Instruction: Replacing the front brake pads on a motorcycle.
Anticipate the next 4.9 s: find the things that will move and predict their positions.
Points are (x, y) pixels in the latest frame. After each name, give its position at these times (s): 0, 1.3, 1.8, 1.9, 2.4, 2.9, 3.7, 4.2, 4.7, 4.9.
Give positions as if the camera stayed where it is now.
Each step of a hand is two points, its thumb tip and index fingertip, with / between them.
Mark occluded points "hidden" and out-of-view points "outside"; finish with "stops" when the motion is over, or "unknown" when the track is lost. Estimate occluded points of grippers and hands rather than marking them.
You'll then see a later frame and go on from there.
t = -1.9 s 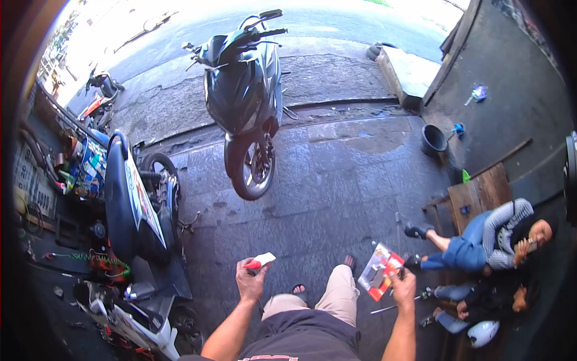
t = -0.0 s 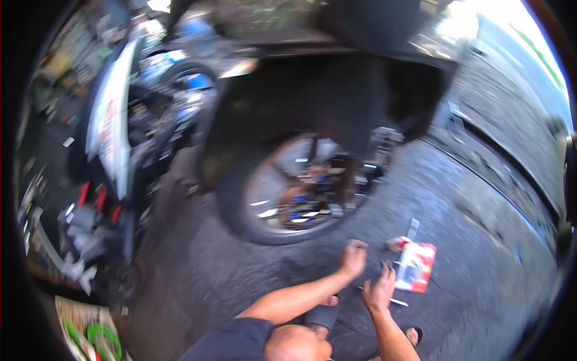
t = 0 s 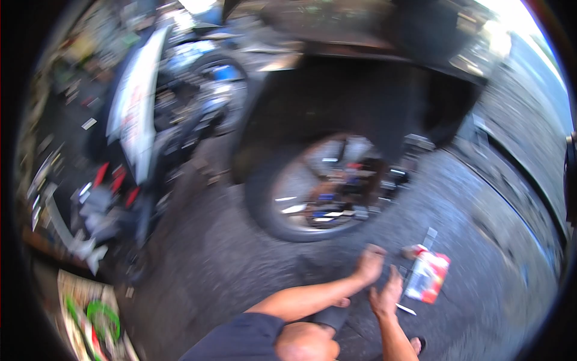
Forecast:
yellow-handled screwdriver: hidden hidden (322, 251) (320, 253) (343, 248) (367, 265) (258, 239) (238, 232) (260, 223) (261, 222)
left hand: (377, 254)/(379, 254) (289, 230)/(254, 211) (291, 201)/(256, 186) (291, 197)/(256, 183) (283, 197)/(276, 188) (339, 261)/(334, 264) (222, 230)/(229, 230) (279, 340)/(276, 329) outside/(294, 348) outside/(292, 351)
right hand: (375, 284)/(394, 267) (316, 252)/(325, 256) (315, 254)/(325, 257) (314, 256)/(323, 260) (333, 254)/(342, 255) (369, 267)/(370, 263) (261, 248)/(264, 243) (242, 241)/(247, 233) (260, 234)/(266, 226) (262, 232)/(268, 225)

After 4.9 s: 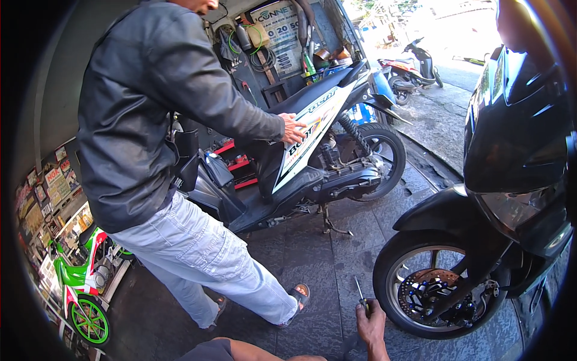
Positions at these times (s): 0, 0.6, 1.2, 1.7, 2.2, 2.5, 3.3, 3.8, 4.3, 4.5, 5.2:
yellow-handled screwdriver: (362, 299) (397, 303) (444, 339) (440, 333) (440, 327) (443, 327) (445, 328) stops
left hand: outside outside outside (447, 290)/(450, 275) (457, 295)/(456, 271) (455, 296)/(457, 270) (457, 295)/(458, 272) (456, 296)/(457, 272) (457, 295)/(457, 271) (463, 294)/(459, 273) (466, 292)/(458, 274)
right hand: (360, 306)/(365, 303) (395, 309)/(387, 306) (433, 342)/(437, 336) (436, 330)/(435, 328) (436, 327)/(433, 323) (439, 328)/(437, 325) (442, 324)/(445, 324) (444, 324)/(448, 325) (449, 321)/(455, 318) stops

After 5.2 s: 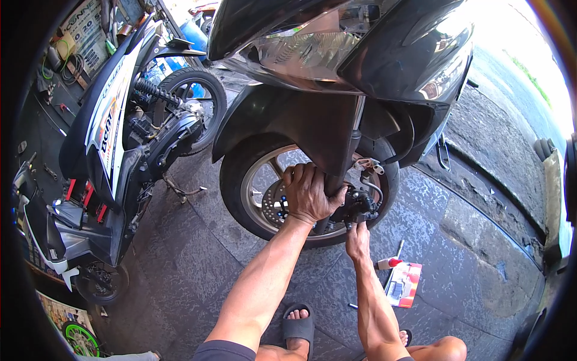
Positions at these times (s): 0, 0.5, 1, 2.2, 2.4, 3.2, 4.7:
yellow-handled screwdriver: (356, 227) (350, 245) (329, 297) stops
left hand: (347, 186)/(324, 172) (350, 187)/(328, 172) (351, 192)/(331, 173) (326, 257)/(325, 256) (319, 256)/(316, 256) (348, 273)/(348, 273) (275, 205)/(283, 210)
right hand: (354, 219)/(356, 213) (346, 251)/(347, 251) (488, 330)/(518, 321) (391, 303)/(396, 299) (427, 292)/(429, 290) (495, 282)/(487, 275) (353, 223)/(340, 226)

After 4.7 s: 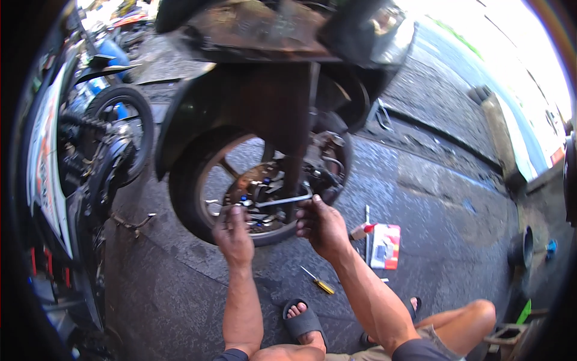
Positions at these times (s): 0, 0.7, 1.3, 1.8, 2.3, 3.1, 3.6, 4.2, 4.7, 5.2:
metal T-handle socket wrench: (368, 244) (368, 244) (368, 244) (222, 257) (181, 235) (201, 226) (222, 251) (201, 229) (209, 231) (239, 247)
silver L-shaped hex key: (285, 200) (280, 199) (280, 199) (280, 199) (279, 200) (288, 204) (299, 232) (284, 229) (281, 230) (283, 235)
left hand: (233, 207)/(241, 210) (263, 235)/(268, 239) (312, 272)/(306, 276) (164, 254)/(182, 267) (115, 235)/(135, 251) (153, 235)/(171, 248) (180, 266)/(196, 273) (117, 238)/(137, 250) (143, 252)/(161, 265) (195, 274)/(210, 283)
right hand: (316, 201)/(303, 208) (360, 257)/(367, 255) (375, 256)/(381, 251) (284, 234)/(274, 236) (233, 209)/(223, 219) (316, 190)/(310, 202) (321, 214)/(314, 226) (303, 219)/(297, 225) (301, 218)/(295, 226) (300, 221)/(298, 232)

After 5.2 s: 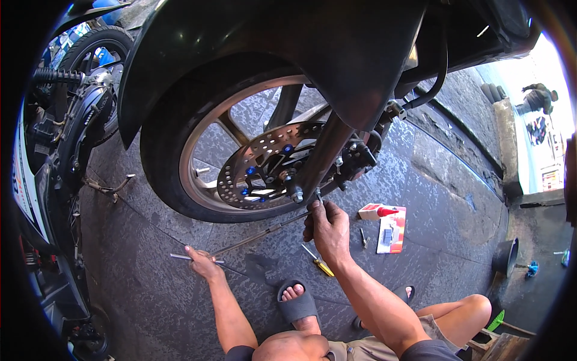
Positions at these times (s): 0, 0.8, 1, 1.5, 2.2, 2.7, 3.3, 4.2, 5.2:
metal T-handle socket wrench: (245, 241) (250, 259) stops
silver L-shaped hex key: (296, 218) (319, 206) (320, 200) (330, 215) (325, 221) (319, 222) (319, 225) (331, 221) (326, 221)
left hand: (182, 248)/(199, 258) (254, 241)/(253, 239) (312, 215)/(323, 218) (321, 203)/(329, 205) (314, 196)/(319, 206) (312, 194)/(316, 202) (307, 193)/(317, 201) (312, 193)/(322, 198) (316, 192)/(325, 198)
right hand: (315, 200)/(310, 212) (312, 210)/(318, 205) (323, 205)/(324, 197) (345, 230)/(338, 224) (336, 233)/(323, 233) (322, 237)/(315, 234) (318, 239)/(321, 237) (360, 227)/(339, 237) (331, 242)/(331, 239)

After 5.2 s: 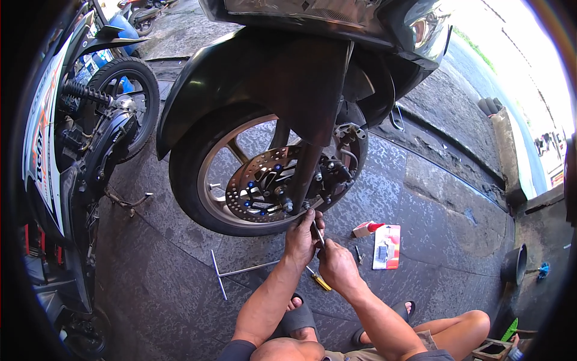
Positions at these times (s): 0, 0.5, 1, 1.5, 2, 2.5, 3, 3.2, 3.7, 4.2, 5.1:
silver L-shaped hex key: (318, 233) (318, 231) (324, 228) (326, 234) (320, 231) (334, 218) (331, 196) (336, 209) (341, 208) stops
left hand: (310, 209)/(319, 215) (308, 210)/(318, 215) (310, 208)/(322, 214) (319, 211)/(323, 216) (312, 210)/(317, 212) (308, 206)/(313, 206) (318, 190)/(330, 189) (321, 187)/(330, 189) (327, 186)/(336, 192) (329, 185)/(338, 192) (329, 188)/(342, 193)
right hand: (323, 253)/(325, 251) (323, 245)/(326, 248) (323, 242)/(324, 243) (343, 226)/(332, 237) (318, 232)/(318, 240) (331, 226)/(327, 236) (339, 201)/(327, 213) (340, 203)/(327, 215) (344, 220)/(334, 226) (337, 225)/(333, 231) (355, 215)/(343, 233)

